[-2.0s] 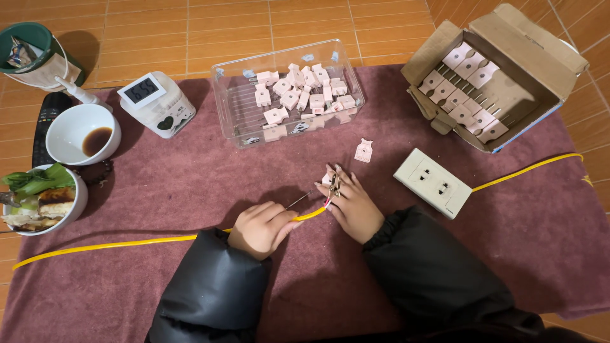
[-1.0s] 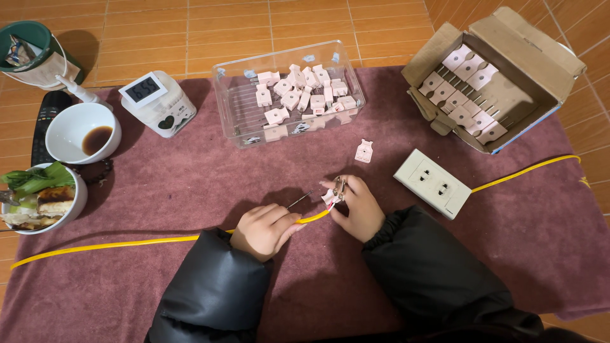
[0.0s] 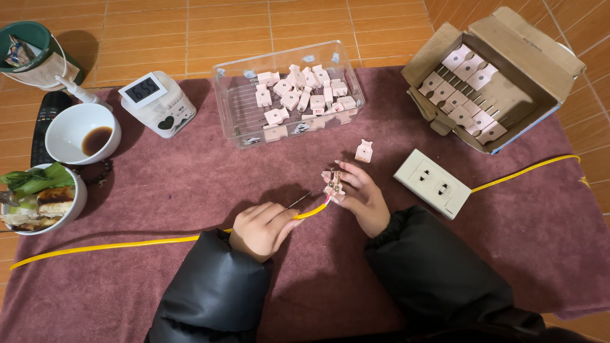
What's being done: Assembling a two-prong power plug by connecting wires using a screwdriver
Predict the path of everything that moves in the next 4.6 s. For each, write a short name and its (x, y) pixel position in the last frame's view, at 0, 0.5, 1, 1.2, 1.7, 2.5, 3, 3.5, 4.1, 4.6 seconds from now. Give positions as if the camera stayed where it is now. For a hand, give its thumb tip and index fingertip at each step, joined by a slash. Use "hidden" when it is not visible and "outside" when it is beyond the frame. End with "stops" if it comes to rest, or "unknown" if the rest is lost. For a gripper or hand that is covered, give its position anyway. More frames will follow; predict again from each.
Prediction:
left hand: (297, 221)/(296, 213) (296, 224)/(299, 217) (298, 224)/(301, 217) (299, 225)/(301, 218) (302, 227)/(304, 219) (298, 226)/(315, 213) (296, 223)/(313, 210) stops
right hand: (337, 202)/(342, 163) (340, 197)/(337, 172) (332, 200)/(334, 186) (328, 199)/(331, 183) (334, 198)/(332, 182) (336, 196)/(332, 182) (335, 194)/(332, 179) (336, 192)/(335, 178) (333, 195)/(329, 175) (329, 196)/(328, 181)

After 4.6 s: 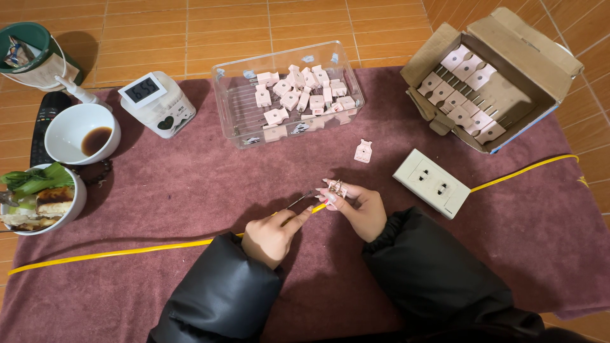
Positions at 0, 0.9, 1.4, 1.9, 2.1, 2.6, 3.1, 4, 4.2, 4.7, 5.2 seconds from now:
yellow power cable: (179, 245) (179, 255) (178, 251) (172, 258) (165, 259) (175, 259) (173, 255) stops
pink plug housing base: (335, 195) (333, 200) (331, 205) (326, 211) (326, 210) (327, 207) stops
pink plug cover: (363, 152) (363, 152) (363, 152) (363, 152) (363, 152) (367, 145) (339, 148) (303, 214) (298, 197) (325, 215) (327, 211)
left hand: (293, 222)/(309, 212) (300, 231)/(314, 220) (307, 224)/(309, 212) (323, 197)/(325, 195) (325, 195)/(326, 194) (362, 176)/(377, 152) (334, 150)/(342, 140) (299, 232)/(313, 198) (303, 213)/(304, 180) (332, 228)/(331, 207) (336, 230)/(337, 209)
right hand: (329, 196)/(328, 181) (332, 195)/(325, 180) (331, 198)/(322, 193) (323, 208)/(315, 208) (321, 208)/(313, 211) (328, 211)/(324, 207) (324, 200)/(316, 202) (323, 208)/(312, 202) (327, 202)/(314, 200) (325, 210)/(316, 201) (324, 217)/(319, 205)

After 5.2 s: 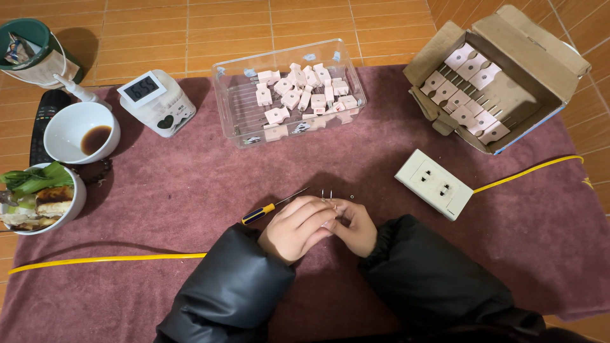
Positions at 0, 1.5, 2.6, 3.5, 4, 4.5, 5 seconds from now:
pink plug housing base: (329, 209) (302, 281) (330, 197) (332, 196) (332, 196) (332, 196) (332, 204)
pink plug cover: (327, 213) (302, 276) (330, 195) (333, 193) (333, 193) (333, 193) (332, 201)
yellow and blue screwdriver: (271, 207) (317, 215) (285, 196) (287, 206) (287, 206) (286, 205) (280, 189)
tiny metal nut: (352, 197) (352, 197) (330, 175) (331, 195) (331, 195) (332, 196) (342, 197)
left hand: (336, 233)/(337, 212) (317, 221)/(316, 210) (283, 197)/(284, 196) (282, 198)/(284, 211) (282, 198)/(282, 211) (282, 199)/(281, 212) (277, 188)/(280, 191)
right hand: (324, 220)/(320, 207) (314, 283)/(306, 267) (325, 206)/(324, 196) (330, 201)/(329, 198) (330, 200)/(328, 198) (329, 201)/(329, 197) (330, 204)/(327, 203)

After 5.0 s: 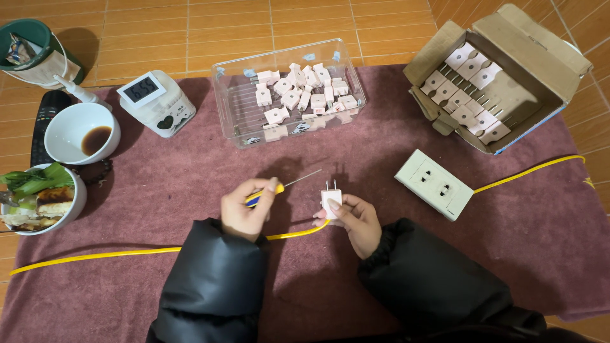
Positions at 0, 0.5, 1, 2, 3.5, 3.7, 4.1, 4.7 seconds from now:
yellow power cable: (172, 250) (172, 250) (171, 251) (173, 245) (175, 238) stops
pink plug housing base: (332, 203) (313, 234) (304, 248) (338, 192) (334, 186) stops
pink plug cover: (332, 200) (312, 230) (304, 246) (338, 190) (333, 184) stops
yellow and blue screwdriver: (278, 189) (317, 204) (313, 208) (285, 199) (302, 209) (300, 207) (301, 210) (296, 211)
left hand: (276, 188)/(280, 190) (310, 212)/(316, 201) (311, 212)/(314, 206) (278, 198)/(286, 202) (311, 219)/(300, 197) (308, 216)/(308, 205) (304, 212)/(300, 189) (309, 215)/(310, 190)
right hand: (330, 203)/(327, 203) (313, 239)/(315, 236) (308, 259)/(311, 248) (337, 198)/(332, 189) (327, 196)/(340, 188) stops

